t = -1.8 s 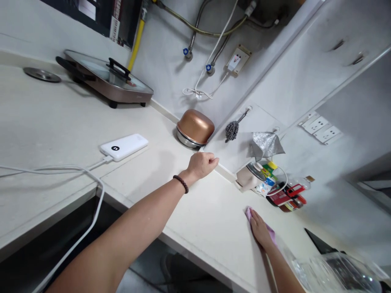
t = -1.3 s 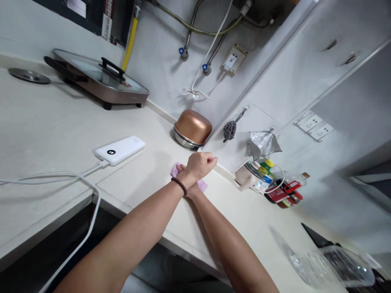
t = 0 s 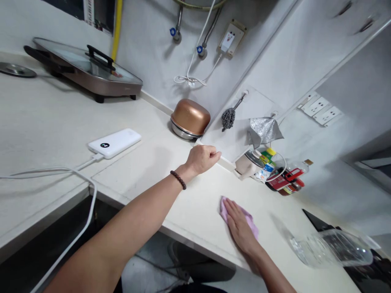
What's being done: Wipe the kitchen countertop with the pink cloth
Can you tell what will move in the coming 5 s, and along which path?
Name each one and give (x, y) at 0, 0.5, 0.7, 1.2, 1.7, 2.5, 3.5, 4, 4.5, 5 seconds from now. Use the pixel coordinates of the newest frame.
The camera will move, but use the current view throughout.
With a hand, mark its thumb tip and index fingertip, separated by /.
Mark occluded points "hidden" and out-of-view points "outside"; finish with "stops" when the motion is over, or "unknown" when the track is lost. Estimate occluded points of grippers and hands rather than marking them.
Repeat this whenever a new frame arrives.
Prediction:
pink cloth: (237, 216) (191, 187) (171, 175) (193, 196) (156, 176) (142, 164) (268, 239) (242, 205) (223, 200) (196, 166)
left hand: (219, 154)/(208, 161) (215, 150)/(205, 158) (213, 151)/(203, 158) (212, 150)/(203, 158) (226, 161)/(215, 168) (229, 166)/(216, 169) (219, 150)/(204, 154) (220, 175)/(215, 181) (218, 196)/(220, 194) (200, 170)/(198, 163)

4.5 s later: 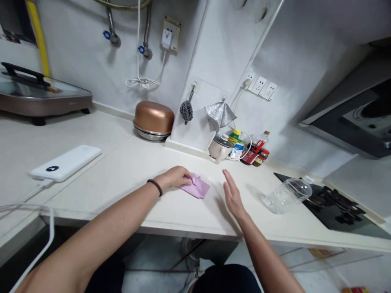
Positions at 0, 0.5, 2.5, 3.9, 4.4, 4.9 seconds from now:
pink cloth: (195, 186) (168, 163) (193, 180) (235, 167) (227, 164) (229, 174)
left hand: (191, 183)/(194, 182) (173, 166)/(171, 160) (179, 153)/(176, 164) (185, 160)/(177, 171) stops
right hand: (224, 185)/(223, 173) (251, 204)/(255, 194) (296, 208)/(297, 207) (237, 170)/(235, 167) (230, 165)/(227, 162) unknown

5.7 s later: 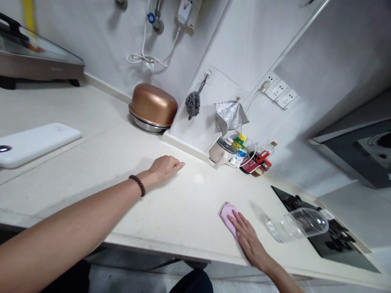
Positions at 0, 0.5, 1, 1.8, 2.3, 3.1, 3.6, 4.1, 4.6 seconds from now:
pink cloth: (231, 218) (233, 181) (222, 171) (246, 182) (246, 189) (250, 219) (246, 189) (226, 220) (234, 201)
right hand: (237, 234)/(230, 218) (236, 187)/(231, 179) (222, 179)/(217, 171) (248, 185)/(245, 177) (250, 195)/(245, 187) (254, 233)/(248, 218) (247, 193)/(242, 185) (233, 238)/(224, 221) (238, 211)/(233, 200)

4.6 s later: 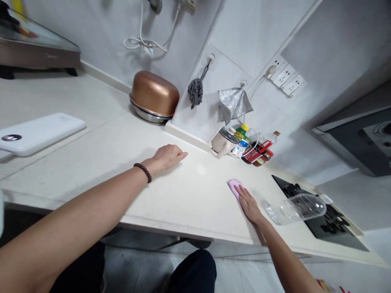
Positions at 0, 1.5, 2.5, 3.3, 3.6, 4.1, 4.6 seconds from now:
pink cloth: (236, 188) (232, 177) (188, 167) (199, 174) (185, 172) (190, 174) (193, 150)
left hand: (187, 154)/(176, 162) (186, 150)/(176, 159) (180, 146)/(171, 157) (182, 145)/(174, 155) (182, 147)/(176, 155) (180, 162)/(178, 160) (190, 147)/(194, 130)
right hand: (239, 197)/(235, 187) (232, 184)/(230, 177) (192, 179)/(186, 169) (194, 171)/(198, 177) (183, 157)/(181, 164) (190, 168)/(194, 167) (199, 157)/(204, 149)

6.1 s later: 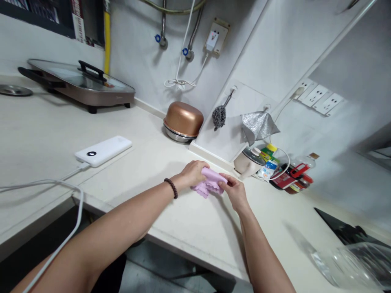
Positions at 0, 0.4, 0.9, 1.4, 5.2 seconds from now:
pink cloth: (209, 181) (209, 192) (202, 191) (216, 186) (215, 187)
left hand: (204, 178)/(209, 171) (205, 185)/(202, 173) (202, 166)/(198, 164) (203, 160)/(197, 168) (226, 206)/(217, 196)
right hand: (219, 183)/(220, 175) (219, 184)/(220, 180) (195, 197)/(194, 180) (211, 187)/(210, 177) (212, 198)/(208, 186)

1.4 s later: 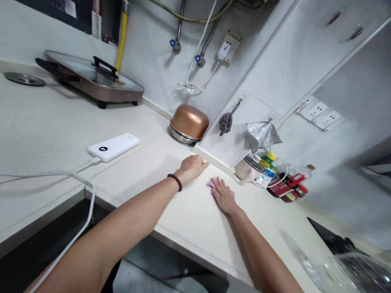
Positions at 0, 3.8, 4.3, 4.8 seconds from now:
pink cloth: (218, 189) (218, 190) (194, 198) (190, 164)
left hand: (208, 163)/(202, 170) (228, 209)/(219, 199) (203, 222)/(200, 205) (195, 172)/(192, 166)
right hand: (213, 189)/(213, 179) (214, 201)/(210, 188) (189, 218)/(189, 194) (189, 172)/(186, 163)

